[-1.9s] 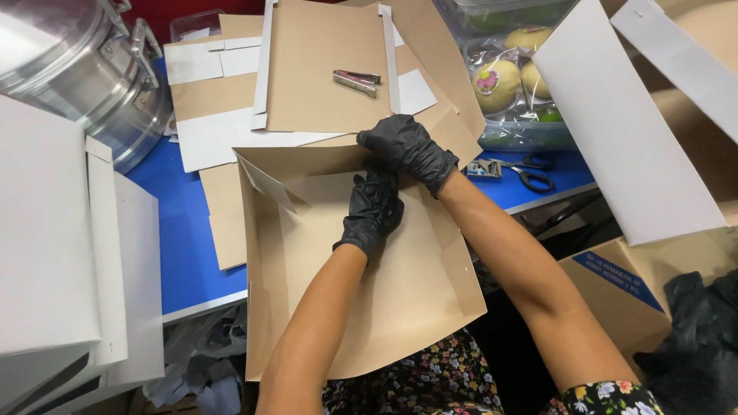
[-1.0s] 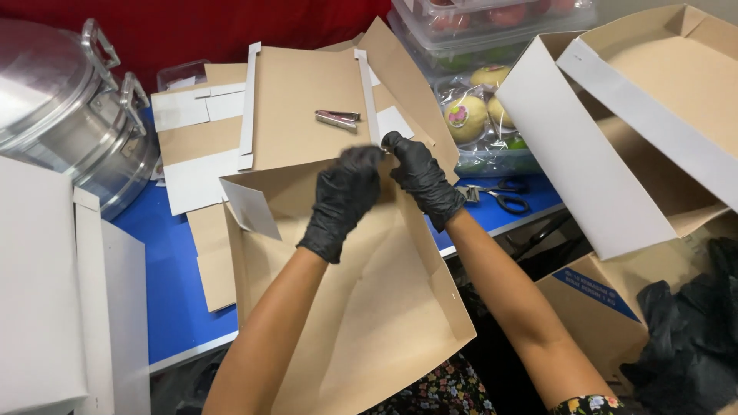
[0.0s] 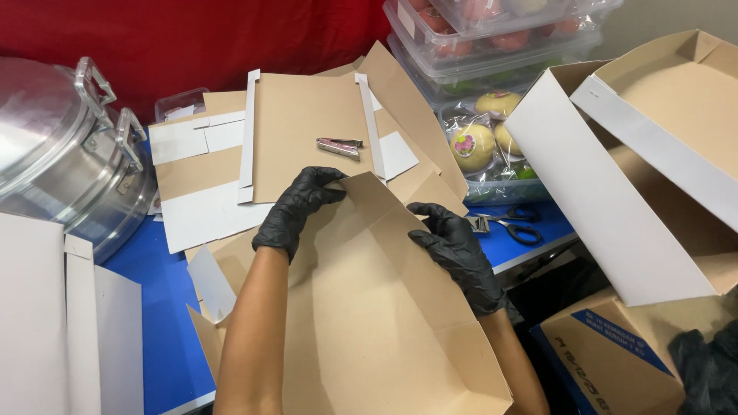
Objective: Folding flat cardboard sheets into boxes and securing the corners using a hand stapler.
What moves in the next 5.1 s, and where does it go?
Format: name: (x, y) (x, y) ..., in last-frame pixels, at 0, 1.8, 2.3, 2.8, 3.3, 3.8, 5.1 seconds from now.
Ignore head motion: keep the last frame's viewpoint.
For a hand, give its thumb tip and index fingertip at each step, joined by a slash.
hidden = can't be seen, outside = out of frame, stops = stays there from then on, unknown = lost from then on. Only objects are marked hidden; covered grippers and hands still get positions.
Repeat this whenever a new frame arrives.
deep white and brown cardboard box: (352, 317) (342, 317) (358, 307) (361, 303) (377, 301) (390, 297) (386, 296)
small metal hand stapler: (340, 146) (340, 146) (340, 146) (340, 146) (340, 146) hidden (290, 220)
left hand: (345, 199)/(341, 175) (259, 198)/(264, 182) (254, 230)/(249, 222) (253, 229)/(248, 224) (249, 239)/(247, 231) (251, 241)/(249, 235) (251, 231)/(251, 229)
right hand: (401, 235)/(403, 208) (300, 188)/(285, 190) (264, 223)/(251, 215) (274, 227)/(268, 217) (284, 226)/(283, 216) (316, 153)/(316, 138) (278, 242)/(269, 220)

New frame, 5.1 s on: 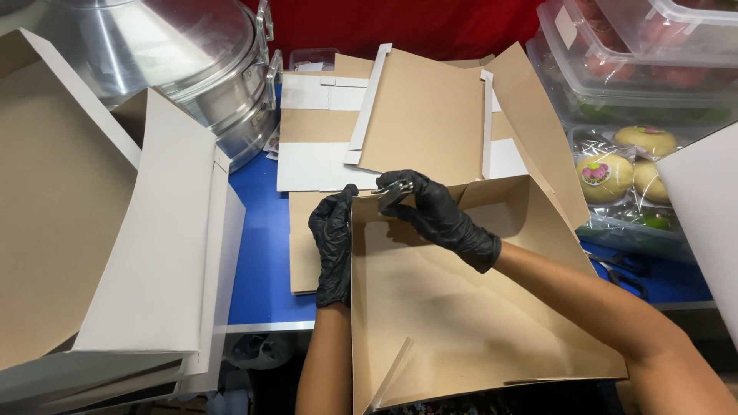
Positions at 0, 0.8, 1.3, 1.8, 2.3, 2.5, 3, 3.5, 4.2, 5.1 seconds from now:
deep white and brown cardboard box: (467, 295) (464, 293) (460, 296) (457, 294) (457, 295) (454, 296) (455, 295) (441, 280) (438, 243) (425, 248)
small metal hand stapler: (394, 194) (380, 193) (381, 188) (378, 190) (374, 191) (374, 192) (407, 181) (417, 170) (459, 121) (388, 183)
left hand: (353, 193)/(353, 191) (355, 195)/(353, 192) (356, 200)/(351, 192) (382, 217)/(372, 181) (382, 210)/(367, 195) (379, 210)/(367, 196) (361, 222)/(354, 173) (354, 208)/(353, 177) (365, 180)/(329, 172) (339, 197)/(327, 166)
right hand: (382, 210)/(381, 187) (373, 211)/(373, 194) (374, 207)/(371, 186) (372, 207)/(372, 179) (368, 207)/(371, 179) (371, 211)/(371, 186) (385, 197)/(390, 190) (415, 187)/(420, 166) (437, 149)/(448, 138) (371, 199)/(379, 192)

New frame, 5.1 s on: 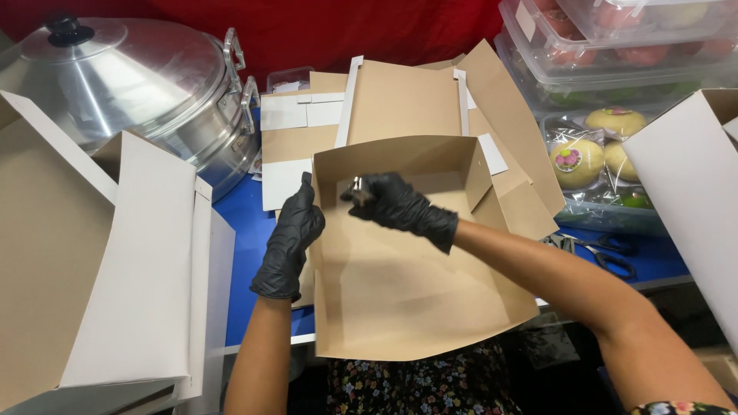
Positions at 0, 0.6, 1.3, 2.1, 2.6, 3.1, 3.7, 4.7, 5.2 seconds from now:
deep white and brown cardboard box: (413, 248) (358, 299) (358, 299) (359, 298) (355, 299) (358, 296) stops
small metal hand stapler: (359, 190) (414, 167) (422, 182) (419, 189) (421, 187) (477, 149) (457, 153) (422, 184) (424, 183)
left hand: (323, 208)/(309, 179) (378, 190)/(394, 173) (390, 205)/(385, 188) (426, 262)/(418, 225) (398, 219)/(402, 192) (389, 204)/(389, 192) (389, 203)/(389, 189) (390, 204)/(387, 195) (388, 204)/(388, 188)
right hand: (346, 207)/(353, 200) (412, 183)/(425, 176) (419, 197)/(421, 186) (412, 201)/(424, 186) (413, 201)/(426, 185) (488, 123)/(469, 130) (471, 134)/(453, 135) (407, 196)/(407, 174) (407, 194)/(406, 175)

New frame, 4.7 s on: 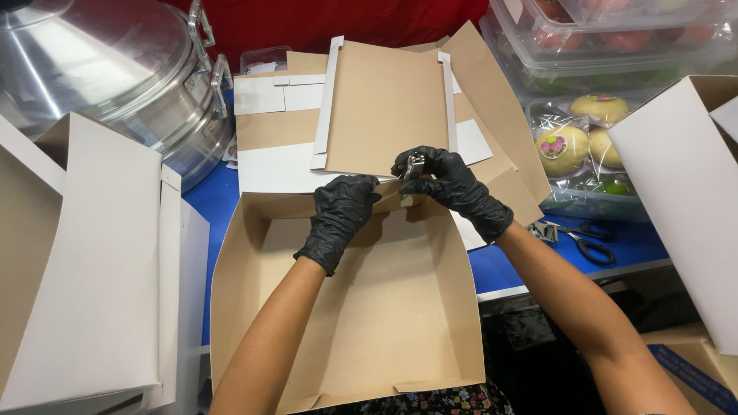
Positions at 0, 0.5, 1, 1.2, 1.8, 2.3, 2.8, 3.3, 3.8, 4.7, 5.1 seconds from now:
deep white and brown cardboard box: (346, 293) (350, 292) (353, 293) (354, 293) (352, 294) (353, 293) (353, 294) (354, 292) (357, 296) (364, 278) (354, 257)
small metal hand stapler: (412, 175) (414, 174) (415, 170) (415, 173) (405, 174) (403, 173) (401, 173) (403, 175) (429, 155) (500, 161) (387, 373)
left hand: (376, 196)/(374, 186) (375, 196)/(375, 179) (406, 199)/(403, 172) (375, 203)/(375, 183) (372, 198)/(376, 182) (382, 201)/(380, 178) (401, 199)/(392, 168) (398, 198)/(389, 178) (365, 215)/(362, 142) (230, 331)/(219, 285) (180, 307)/(171, 241)
right hand: (396, 188)/(395, 164) (395, 186)/(395, 165) (401, 183)/(403, 165) (397, 184)/(399, 166) (387, 189)/(387, 167) (385, 188)/(389, 169) (391, 193)/(395, 171) (395, 194)/(400, 187) (410, 159)/(415, 142) (462, 190)/(475, 182) (416, 332)/(399, 306)

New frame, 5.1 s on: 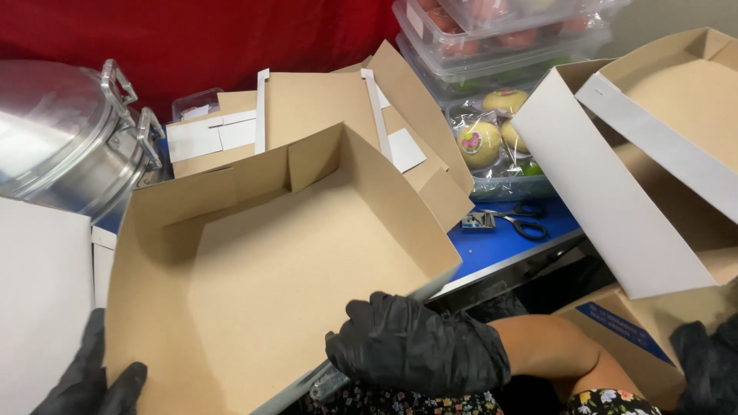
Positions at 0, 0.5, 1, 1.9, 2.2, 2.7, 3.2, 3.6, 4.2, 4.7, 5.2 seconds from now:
deep white and brown cardboard box: (277, 277) (536, 85) outside (575, 86) stops
small metal hand stapler: (330, 382) (737, 121) outside (312, 206) (310, 219) (316, 216) (390, 136) (352, 149) (359, 156) (361, 159) (352, 166)
cardboard lid sheet with narrow white flaps: (321, 118) (321, 118) (321, 118) (321, 118) (321, 118) (317, 129) (307, 187) (328, 273) (336, 268) (337, 271) (337, 275)
left hand: (120, 362)/(103, 297) (274, 210)/(235, 172) (308, 254)/(277, 226) (268, 215)/(243, 191) (266, 212)/(243, 193) (276, 189)/(255, 174) (238, 263)/(229, 249) (279, 387)/(258, 367) (336, 172)/(339, 152) (343, 161)/(342, 154) (339, 168)/(335, 159)
right hand: (355, 336)/(333, 314) (728, 172)/(732, 156) outside (325, 207)/(314, 188) (313, 213)/(309, 197) (319, 206)/(320, 201) (363, 121)/(367, 123) (340, 165)/(361, 156) (355, 167)/(362, 155) (351, 172)/(361, 162) (349, 180)/(354, 168)

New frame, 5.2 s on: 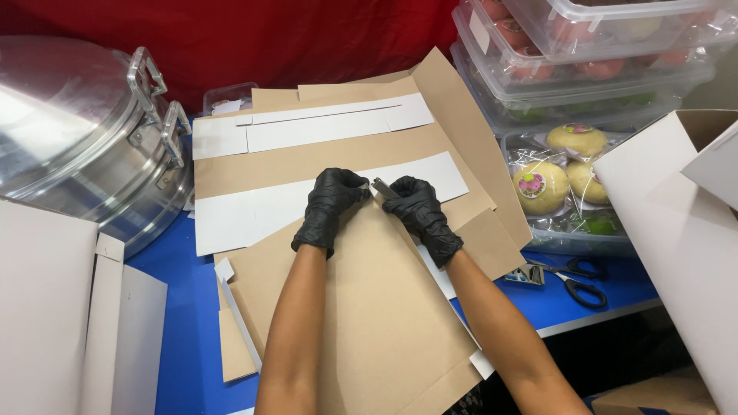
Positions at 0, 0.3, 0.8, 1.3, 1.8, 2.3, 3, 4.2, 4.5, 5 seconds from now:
small metal hand stapler: (383, 190) (382, 197) (377, 198) (383, 196) (388, 199) (358, 217) (359, 227) (327, 250) stops
cardboard lid sheet with narrow white flaps: (352, 320) (354, 321) (360, 324) (367, 322) (368, 326) (365, 329) (369, 334) stops
left hand: (368, 190)/(365, 179) (373, 202)/(369, 193) (369, 213)/(365, 189) (315, 230)/(313, 215) (331, 225)/(332, 213) (331, 224)/(332, 211) (288, 243)/(294, 233) (274, 252)/(274, 240) (258, 266)/(237, 254) (257, 252)/(247, 259)
right hand: (377, 205)/(385, 192) (377, 207)/(383, 188) (379, 210)/(373, 185) (385, 208)/(379, 186) (388, 211)/(383, 192) (360, 218)/(353, 206) (361, 222)/(365, 218) (332, 246)/(332, 235) stops

